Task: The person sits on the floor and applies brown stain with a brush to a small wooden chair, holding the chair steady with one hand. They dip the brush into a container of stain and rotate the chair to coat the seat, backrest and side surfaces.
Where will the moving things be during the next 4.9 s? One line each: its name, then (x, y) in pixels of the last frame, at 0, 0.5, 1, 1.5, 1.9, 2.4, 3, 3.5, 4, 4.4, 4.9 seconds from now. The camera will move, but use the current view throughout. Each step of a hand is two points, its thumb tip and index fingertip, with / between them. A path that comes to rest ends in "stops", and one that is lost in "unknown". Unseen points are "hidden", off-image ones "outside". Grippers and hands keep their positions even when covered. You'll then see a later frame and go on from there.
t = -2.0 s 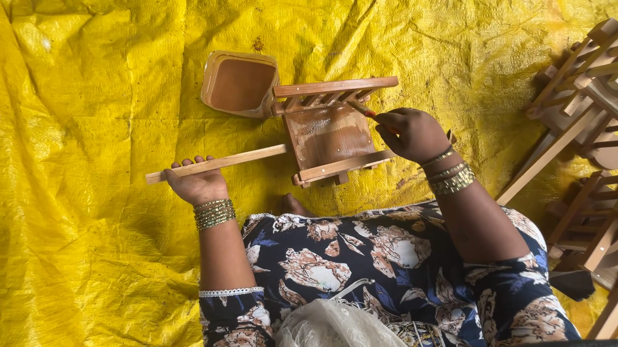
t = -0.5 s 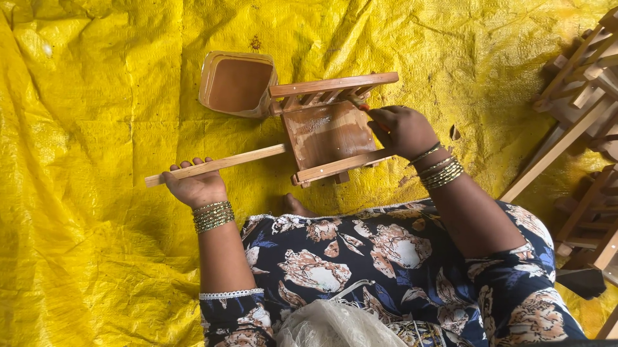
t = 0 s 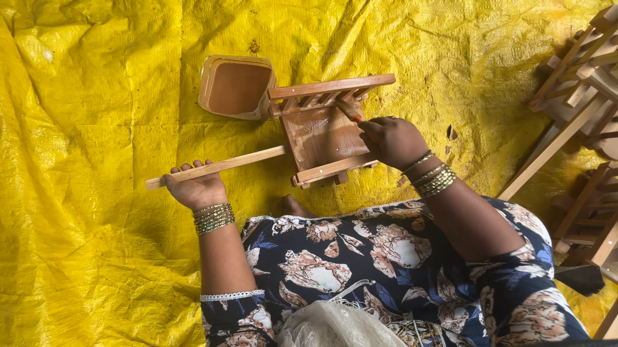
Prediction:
orange-handled paintbrush: (356, 119) (391, 103) (344, 111) (368, 109) (398, 105) (382, 109) (379, 108) (381, 103) (359, 110) (352, 109) (354, 106)
left hand: (163, 181)/(180, 175) (159, 179)/(176, 173) (147, 195)/(178, 173) (153, 187)/(181, 170) (149, 187)/(178, 169) (149, 189)/(178, 169) (147, 184)/(175, 171) (144, 188)/(172, 174) (149, 183)/(175, 173) (150, 187)/(177, 172) (155, 182)/(182, 168)
right hand: (360, 135)/(359, 124) (397, 118)/(398, 109) (344, 127)/(345, 115) (379, 121)/(381, 113) (401, 117)/(404, 110) (387, 124)/(389, 112) (382, 127)/(380, 114) (384, 123)/(385, 111) (360, 126)/(361, 114) (357, 128)/(355, 115) (357, 125)/(354, 112)

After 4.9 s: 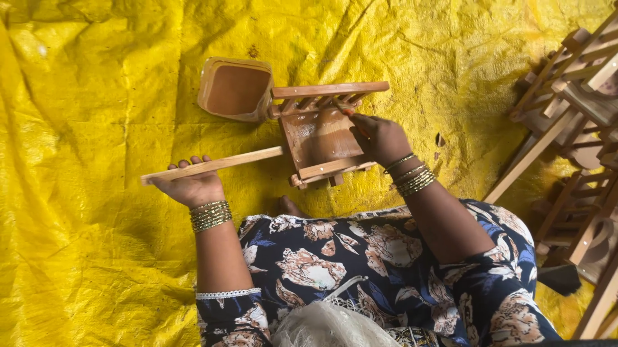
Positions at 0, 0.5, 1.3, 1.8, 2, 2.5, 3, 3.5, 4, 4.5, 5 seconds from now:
orange-handled paintbrush: (348, 113) (329, 119) (338, 117) (318, 124) (340, 126) (349, 111) (358, 110) (367, 107) (364, 107) (361, 110) (361, 116)
right hand: (350, 131)/(347, 118) (336, 138)/(333, 124) (344, 138)/(341, 123) (331, 144)/(326, 130) (346, 146)/(343, 131) (362, 129)/(361, 117) (370, 119)/(370, 112) (392, 106)/(384, 108) (387, 109)/(380, 109) (377, 116)/(374, 112) (371, 120)/(371, 114)

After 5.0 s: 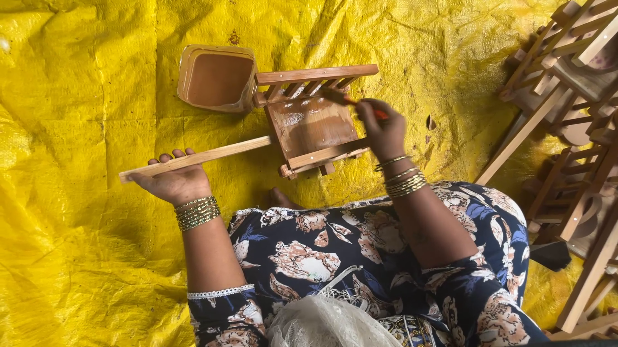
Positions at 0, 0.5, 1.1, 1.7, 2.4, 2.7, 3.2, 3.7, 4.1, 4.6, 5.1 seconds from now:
small wooden chair with long handle: (310, 123) (312, 124) (313, 124) (311, 124) (312, 121) (316, 122) (318, 121) (317, 115) (326, 115) (332, 111) (330, 111)
orange-handled paintbrush: (351, 102) (347, 104) (334, 103) (347, 97) (361, 91) (368, 101) (342, 99) (357, 114) (385, 101) (406, 108) (401, 109)
left hand: (126, 180)/(155, 166) (128, 179)/(158, 165) (130, 178)/(158, 164) (126, 176)/(155, 166) (138, 164)/(165, 154) (142, 163)/(169, 155) (144, 162)/(170, 154) (165, 111)/(194, 110) (241, 77)/(243, 67) (306, 91)/(289, 67) (307, 91)/(290, 69)
right hand: (361, 106)/(361, 100) (361, 107)/(360, 100) (352, 112)/(349, 106) (369, 98)/(363, 99) (385, 92)/(378, 90) (387, 100)/(384, 97) (353, 116)/(354, 107) (365, 140)/(368, 129) (393, 132)/(393, 123) (414, 139)/(414, 125) (415, 136)/(412, 124)

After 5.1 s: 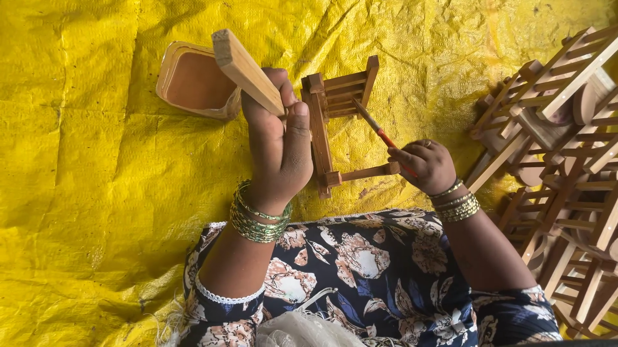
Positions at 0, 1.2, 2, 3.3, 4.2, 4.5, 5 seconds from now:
small wooden chair with long handle: (322, 132) (318, 134) (318, 133) (284, 140) (278, 141) (282, 141) (276, 143)
orange-handled paintbrush: (381, 134) (372, 144) (368, 148) (332, 134) (281, 125) (328, 134) (287, 130)
left hand: (301, 109)/(287, 84) (219, 102)/(210, 88) (212, 101)/(201, 87) (30, 115)/(100, 129) (50, 112)/(105, 126) (53, 110)/(107, 125) (45, 112)/(97, 126)
right hand: (392, 162)/(391, 150) (376, 168)/(378, 159) (371, 170)/(372, 160) (346, 149)/(343, 138) (301, 155)/(297, 139) (339, 155)/(337, 147) (306, 158)/(299, 144)

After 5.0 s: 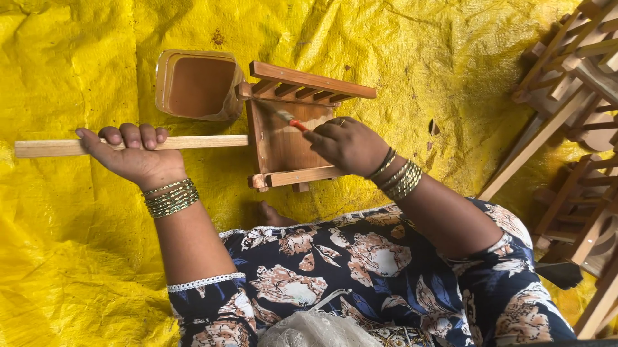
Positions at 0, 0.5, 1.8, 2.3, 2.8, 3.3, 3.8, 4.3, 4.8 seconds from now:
small wooden chair with long handle: (290, 135) (293, 132) (290, 135) (284, 136) (283, 137) (280, 140) (286, 144) (306, 145) (310, 141)
orange-handled paintbrush: (295, 122) (348, 123) (338, 116) (349, 117) (358, 117) (343, 122) (362, 118) (378, 121) (377, 121)
left hand: (72, 138)/(118, 143) (74, 138)/(120, 142) (70, 139)/(111, 143) (75, 162)/(113, 147) (79, 161)/(112, 148) (106, 157)/(128, 155) (107, 173)/(137, 158) (145, 165)/(176, 157) (146, 157)/(165, 156)
right hand: (317, 149)/(309, 135) (360, 143)/(356, 134) (351, 135)/(347, 123) (363, 133)/(358, 123) (369, 132)/(365, 123) (349, 145)/(347, 132) (368, 141)/(368, 127) (385, 140)/(382, 127) (384, 141)/(383, 132)

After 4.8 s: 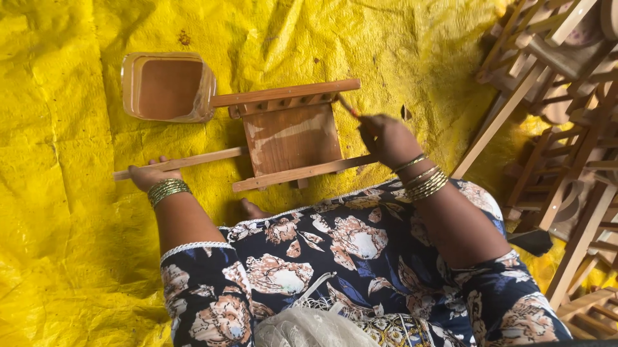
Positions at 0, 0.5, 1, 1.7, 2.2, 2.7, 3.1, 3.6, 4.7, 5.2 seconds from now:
small wooden chair with long handle: (291, 138) (305, 129) (317, 127) (312, 128) stops
orange-handled paintbrush: (352, 112) (338, 113) (292, 110) (277, 119) (272, 110) (275, 122) (283, 116) (281, 108) (296, 106) (288, 112)
left hand: (124, 167)/(144, 164) (125, 157)/(143, 151) (143, 144)/(160, 144) (151, 137)/(159, 140) (152, 134)/(157, 140) (154, 134)/(158, 143) (152, 133)/(157, 139) stops
right hand: (360, 131)/(359, 121) (342, 120)/(346, 120) (302, 117)/(297, 111) (285, 128)/(286, 123) (281, 124)/(280, 119) (288, 136)/(285, 128) (294, 126)/(298, 123) (299, 120)/(295, 118) (304, 119)/(315, 119) (305, 126)/(299, 125)

